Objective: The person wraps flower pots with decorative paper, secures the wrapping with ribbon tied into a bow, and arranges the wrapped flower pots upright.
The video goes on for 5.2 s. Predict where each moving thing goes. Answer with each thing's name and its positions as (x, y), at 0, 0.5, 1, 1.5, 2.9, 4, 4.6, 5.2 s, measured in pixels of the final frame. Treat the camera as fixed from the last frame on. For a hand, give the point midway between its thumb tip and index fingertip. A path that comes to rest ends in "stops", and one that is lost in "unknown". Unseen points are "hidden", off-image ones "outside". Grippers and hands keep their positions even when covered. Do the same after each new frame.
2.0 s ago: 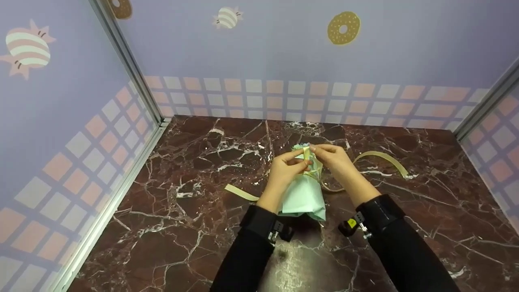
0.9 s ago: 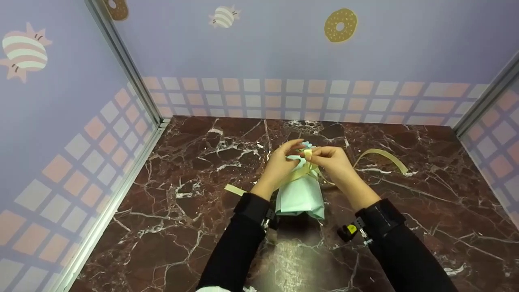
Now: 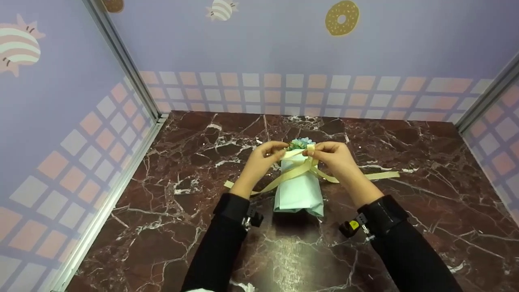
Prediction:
left hand: (284, 147) (267, 149) (272, 164) (287, 159) (305, 147) (294, 144) (290, 143) (293, 147)
right hand: (306, 151) (307, 151) (308, 149) (305, 149) (297, 174) (325, 164) (344, 162) (348, 155)

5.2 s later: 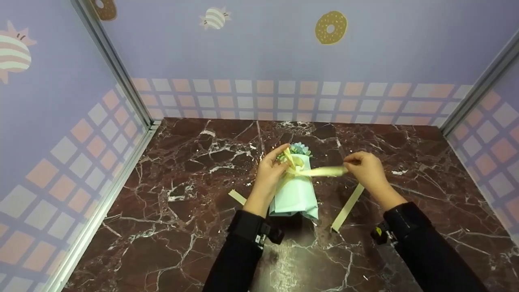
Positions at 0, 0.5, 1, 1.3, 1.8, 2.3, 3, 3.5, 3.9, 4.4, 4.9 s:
left hand: (287, 151) (289, 152) (287, 153) (286, 153) (286, 152) (287, 153) (288, 152) (283, 151) (283, 151) (280, 148) (273, 150)
right hand: (340, 159) (298, 175) (305, 170) (301, 163) (289, 164) (293, 159) (302, 159) (304, 158) (308, 158) (313, 158) (323, 156)

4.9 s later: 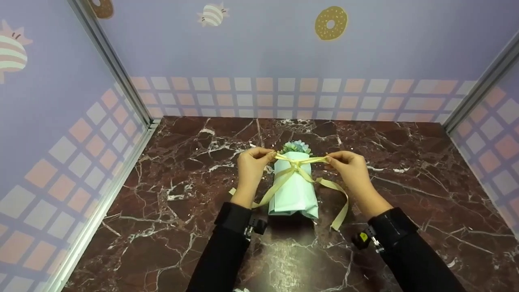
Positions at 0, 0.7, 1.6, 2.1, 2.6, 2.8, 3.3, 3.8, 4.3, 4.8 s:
left hand: (272, 149) (265, 152) (260, 158) (258, 161) (259, 159) (260, 154) (258, 152) (258, 156) (276, 166) (284, 167)
right hand: (323, 155) (336, 161) (341, 174) (343, 175) (343, 174) (343, 170) (340, 165) (324, 171) (310, 172) (305, 166)

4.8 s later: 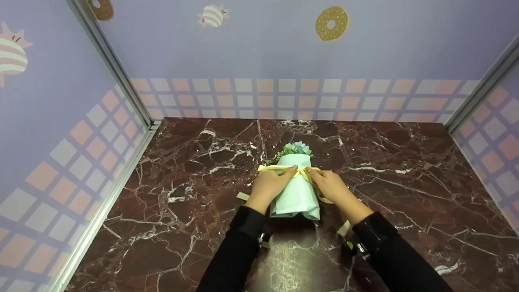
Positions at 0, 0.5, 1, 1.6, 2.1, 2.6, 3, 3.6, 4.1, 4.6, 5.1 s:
flower pot wrapped in mint paper: (296, 183) (295, 182) (296, 180) (303, 153) (306, 161) (309, 164) (311, 162) (309, 161) (306, 158) (303, 151) (302, 147)
yellow ribbon: (300, 171) (299, 171) (300, 172) (306, 172) (307, 185) (308, 187) (308, 186) (307, 184) (305, 181) (302, 172) (301, 169)
left hand: (285, 169) (288, 169) (289, 169) (290, 155) (293, 161) (295, 163) (296, 164) (295, 166) (294, 163) (290, 156) (289, 152)
right hand: (306, 168) (296, 169) (300, 169) (309, 155) (312, 164) (310, 170) (309, 172) (309, 175) (307, 172) (305, 166) (303, 162)

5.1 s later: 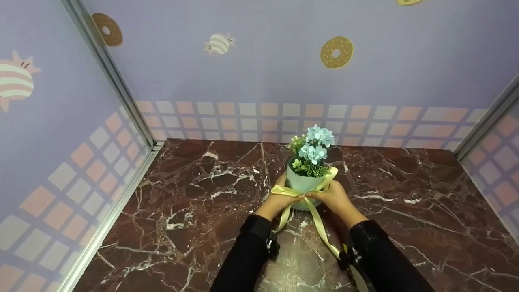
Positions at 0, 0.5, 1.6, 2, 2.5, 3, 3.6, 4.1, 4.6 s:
left hand: (293, 179) (288, 180) (270, 183) (266, 188) (265, 191) (264, 192) (265, 189) (266, 193) (265, 199)
right hand: (307, 189) (314, 178) (347, 183) (349, 189) (348, 193) (349, 194) (347, 193) (344, 199) (340, 206)

